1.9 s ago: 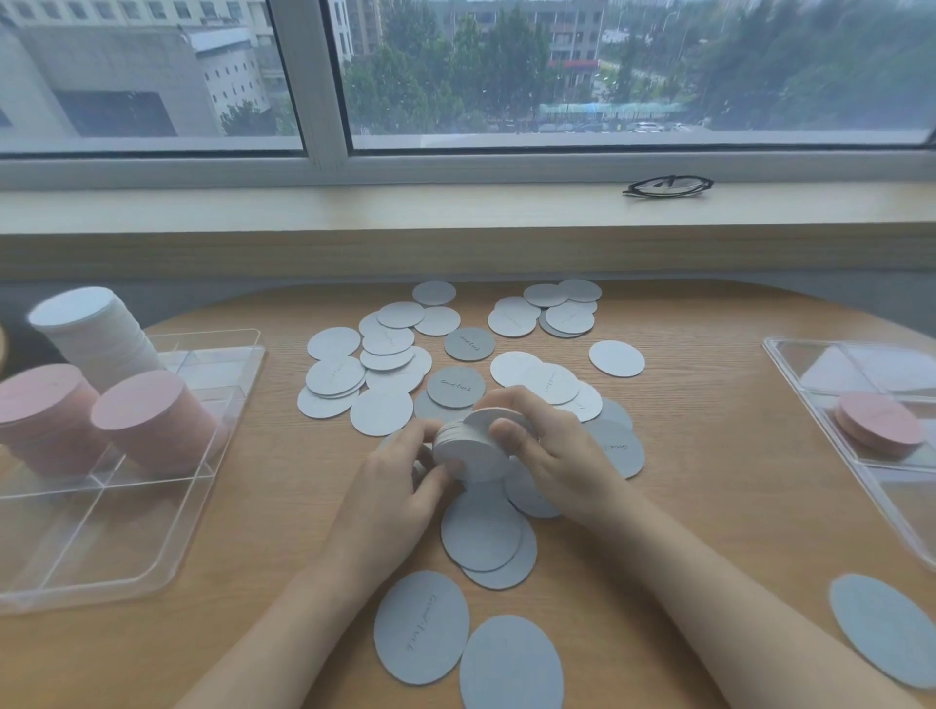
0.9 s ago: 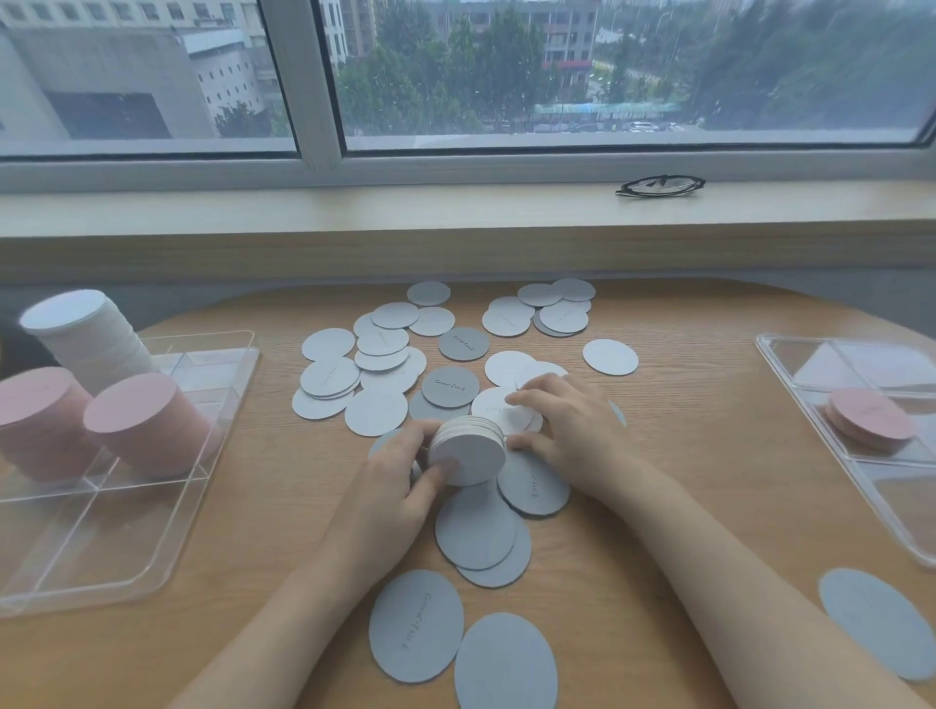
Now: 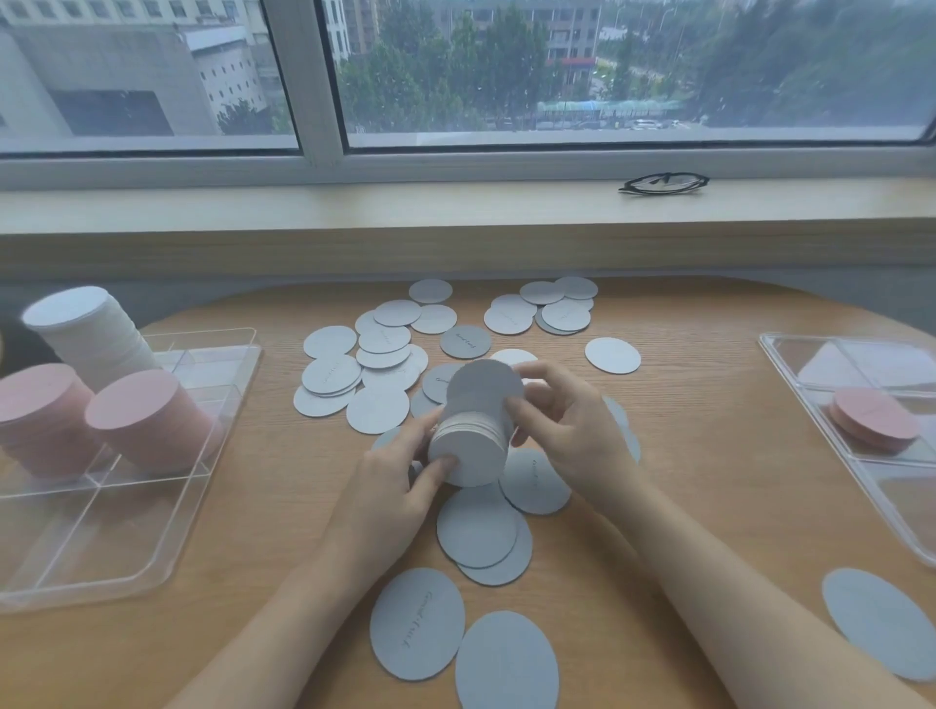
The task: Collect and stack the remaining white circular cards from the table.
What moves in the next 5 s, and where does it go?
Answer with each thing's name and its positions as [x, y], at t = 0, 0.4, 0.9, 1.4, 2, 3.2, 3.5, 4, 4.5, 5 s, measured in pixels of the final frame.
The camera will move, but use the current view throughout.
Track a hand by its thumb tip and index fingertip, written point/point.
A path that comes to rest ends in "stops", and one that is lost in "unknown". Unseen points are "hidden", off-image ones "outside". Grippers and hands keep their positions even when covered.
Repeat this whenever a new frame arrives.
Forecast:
white round card: [545, 377] [545, 377] [543, 385] [515, 400] hidden hidden hidden hidden hidden hidden
left hand: [450, 459]/[460, 411] [446, 455]/[449, 421] [451, 458]/[465, 417] [445, 458]/[457, 404] [454, 458]/[454, 414] [342, 376]/[340, 370] [296, 350]/[308, 349] [441, 420]/[467, 411] [455, 444]/[451, 389] [380, 400]/[374, 361]
right hand: [512, 397]/[504, 386] [480, 428]/[460, 399] [544, 400]/[548, 373] [534, 371]/[535, 392] [474, 437]/[460, 383] [474, 446]/[472, 400] [474, 446]/[466, 398] [474, 449]/[474, 404] [470, 447]/[478, 370] [477, 449]/[470, 397]

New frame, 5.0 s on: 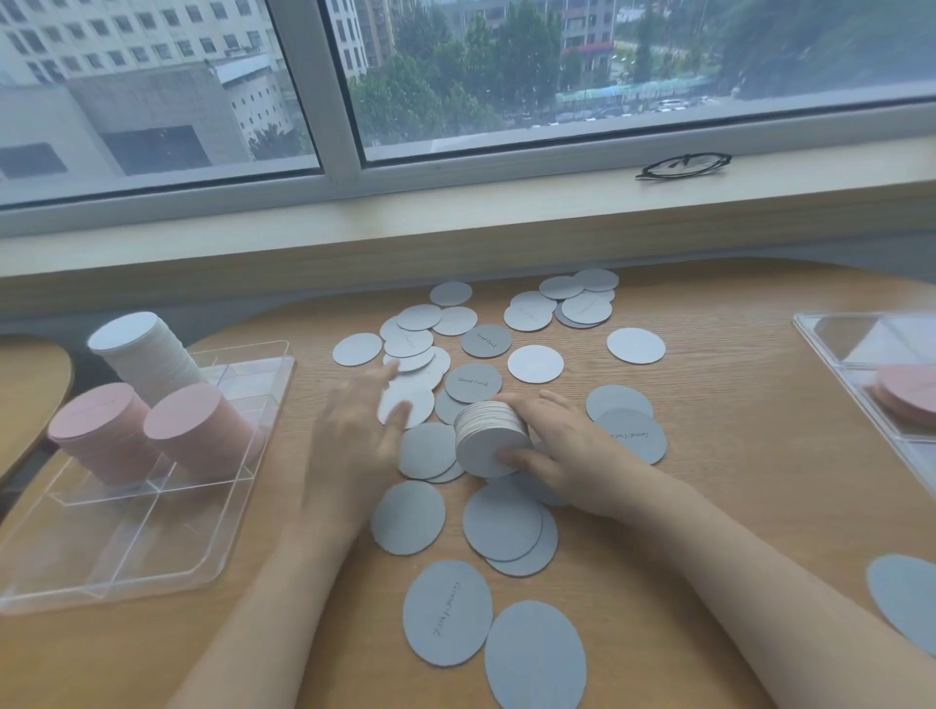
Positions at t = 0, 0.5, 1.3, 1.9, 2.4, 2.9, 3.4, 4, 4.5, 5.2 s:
stack of white round cards: [491, 439] [491, 439] [487, 440] [494, 433] [495, 433] [495, 433] [494, 433] [496, 439] [493, 416] [505, 418]
white round card: [408, 403] [391, 406] [452, 423] hidden hidden hidden hidden hidden hidden hidden
white round card: [408, 342] [408, 342] [408, 342] [408, 342] [411, 362] [413, 395] [398, 409] [459, 406] hidden hidden
white round card: [409, 360] [409, 360] [409, 360] [413, 359] [419, 390] [426, 422] hidden hidden hidden hidden
left hand: [403, 401]/[396, 365] [384, 415]/[361, 389] [448, 420]/[468, 386] [411, 395]/[408, 360] [393, 371]/[399, 370] [409, 403]/[407, 386] [400, 401]/[388, 370] [475, 408]/[472, 400] [504, 418]/[483, 358] [473, 426]/[474, 389]
right hand: [499, 444]/[490, 395] [498, 448]/[488, 400] [494, 451]/[485, 381] [505, 447]/[502, 406] [503, 447]/[499, 403] [504, 446]/[499, 404] [504, 446]/[498, 402] [498, 452]/[494, 402] [490, 446]/[487, 373] [507, 432]/[502, 356]

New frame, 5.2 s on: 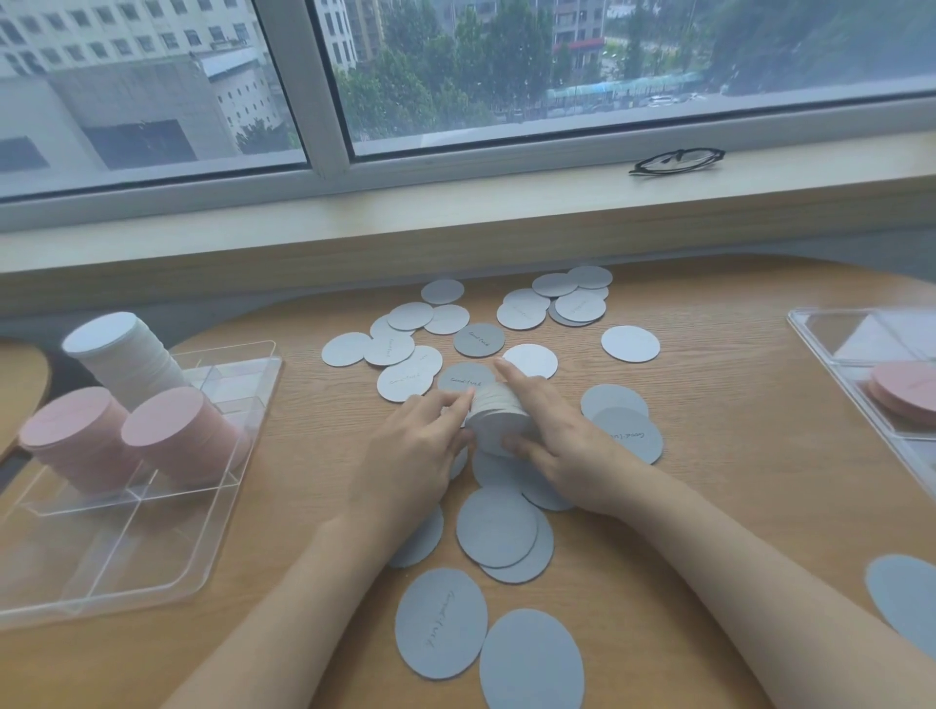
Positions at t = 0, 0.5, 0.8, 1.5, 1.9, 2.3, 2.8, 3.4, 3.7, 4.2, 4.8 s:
white round card: [405, 383] [405, 383] [410, 380] [468, 388] hidden hidden hidden hidden hidden hidden hidden
white round card: [389, 348] [389, 348] [389, 348] [389, 348] [389, 348] [389, 348] [395, 348] [411, 361] [414, 339] [485, 392] hidden
left hand: [466, 428]/[467, 390] [454, 395]/[455, 385] [414, 395]/[404, 367] [439, 376]/[448, 389] [494, 437]/[493, 393] [494, 439]/[461, 365] [401, 370]/[398, 339] [431, 376]/[416, 359] [408, 342]/[400, 358] [456, 398]/[481, 400] [365, 346]/[334, 326]
right hand: [500, 434]/[495, 356] [507, 435]/[497, 371] [507, 434]/[496, 372] [506, 438]/[501, 372] [499, 441]/[505, 387] [491, 438]/[500, 355] [501, 438]/[495, 382] [502, 437]/[496, 381] [502, 437]/[497, 376] [499, 439]/[498, 361] [497, 438]/[497, 393]

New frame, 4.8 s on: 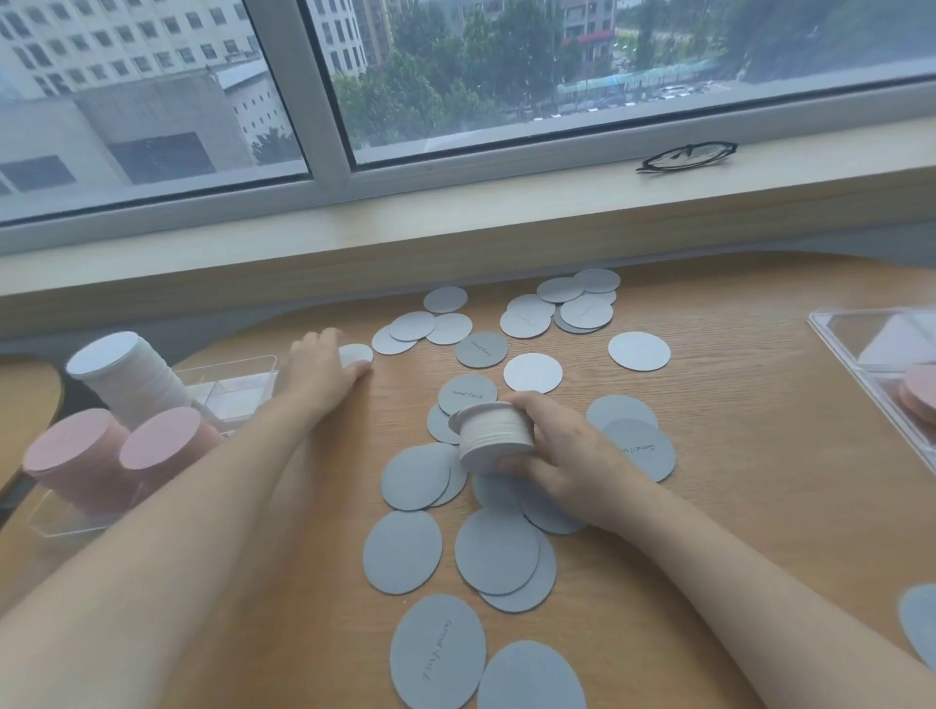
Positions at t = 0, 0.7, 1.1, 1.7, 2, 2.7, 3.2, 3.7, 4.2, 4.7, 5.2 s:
stack of white round cards: [494, 439] [493, 437] [492, 437] [494, 435] [497, 432] [496, 433] [499, 430] [489, 430] [487, 432] [478, 426] [489, 428]
white round card: [412, 326] [418, 322] [402, 320] [477, 401] [464, 396] [470, 392] hidden hidden hidden hidden hidden
white round card: [352, 355] hidden hidden hidden [433, 399] [431, 392] hidden hidden hidden hidden hidden
left hand: [366, 359]/[335, 338] [415, 334]/[399, 324] [366, 327]/[370, 327] [443, 406]/[469, 392] [409, 397]/[431, 380] [407, 401]/[422, 376] [509, 465]/[484, 379] [492, 452]/[485, 388] [487, 456]/[477, 405] [476, 443]/[454, 377] [488, 454]/[468, 403]
right hand: [498, 455]/[497, 408] [494, 451]/[492, 404] [495, 451]/[494, 402] [499, 458]/[496, 396] [502, 457]/[503, 412] [500, 455]/[498, 400] [502, 451]/[514, 369] [533, 391]/[526, 350] [552, 361]/[550, 375] [471, 447]/[475, 367] [514, 394]/[515, 354]

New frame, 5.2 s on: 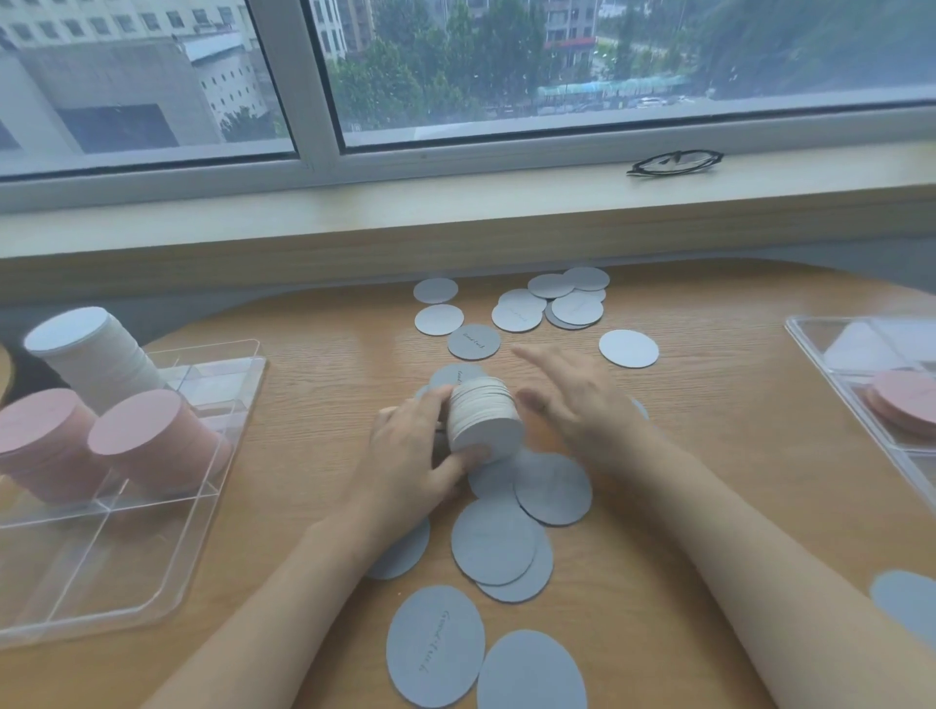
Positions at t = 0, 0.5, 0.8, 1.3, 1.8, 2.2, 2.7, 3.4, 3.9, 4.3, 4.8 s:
white round card: [629, 348] [615, 359] [561, 367] hidden hidden hidden hidden hidden hidden hidden hidden
white round card: [516, 316] [516, 316] [516, 316] [516, 316] [516, 316] [516, 316] [506, 319] [549, 375] [518, 364] hidden hidden
white round card: [522, 297] [522, 297] [522, 297] [522, 297] [522, 297] [522, 297] [511, 298] [556, 357] [476, 371] hidden hidden
left hand: [486, 445]/[464, 394] [482, 441]/[467, 389] [483, 442]/[466, 387] [471, 440]/[445, 370] [484, 439]/[454, 374] [481, 443]/[465, 394] [480, 441]/[466, 394] [484, 444]/[467, 395] [483, 442]/[461, 372] [481, 443]/[466, 388] [483, 441]/[470, 388]
right hand: [516, 385]/[512, 346] [609, 361]/[621, 350] [590, 339]/[594, 367] [479, 428]/[473, 360] [468, 439]/[485, 348] [517, 363]/[519, 340] [494, 325]/[505, 300] [536, 384]/[537, 343] [513, 374]/[495, 345] [492, 388]/[485, 343] [466, 443]/[491, 344]

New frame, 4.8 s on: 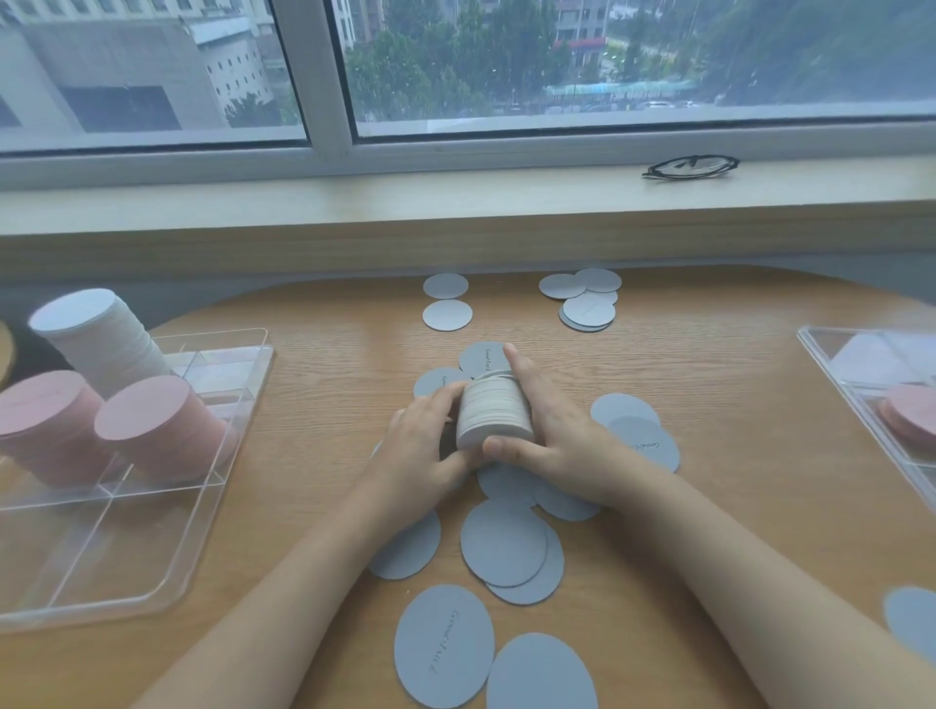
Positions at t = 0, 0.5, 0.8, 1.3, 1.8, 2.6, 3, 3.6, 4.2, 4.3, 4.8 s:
stack of white round cards: [493, 414] [492, 412] [501, 412] [520, 400] stops
white round card: [446, 285] [446, 285] [446, 285] [446, 285] [446, 285] [446, 285] [446, 285] [442, 301] [490, 373] [499, 363] hidden
left hand: [496, 440]/[482, 386] [499, 442]/[476, 375] [508, 446]/[476, 361] [440, 321]/[448, 300] [448, 323]/[443, 325] [519, 412]/[490, 348] [466, 328]/[470, 318] [445, 306]/[429, 292] [468, 358]/[471, 370] [472, 360]/[482, 371] [520, 422]/[489, 347]
right hand: [479, 442]/[505, 343] [484, 442]/[496, 357] [495, 438]/[499, 374] [516, 421]/[519, 362] [520, 420]/[520, 357] [513, 412]/[528, 332] [511, 418]/[518, 357] [510, 421]/[519, 361] [513, 419]/[523, 336] [514, 420]/[523, 337] [511, 421]/[518, 348]

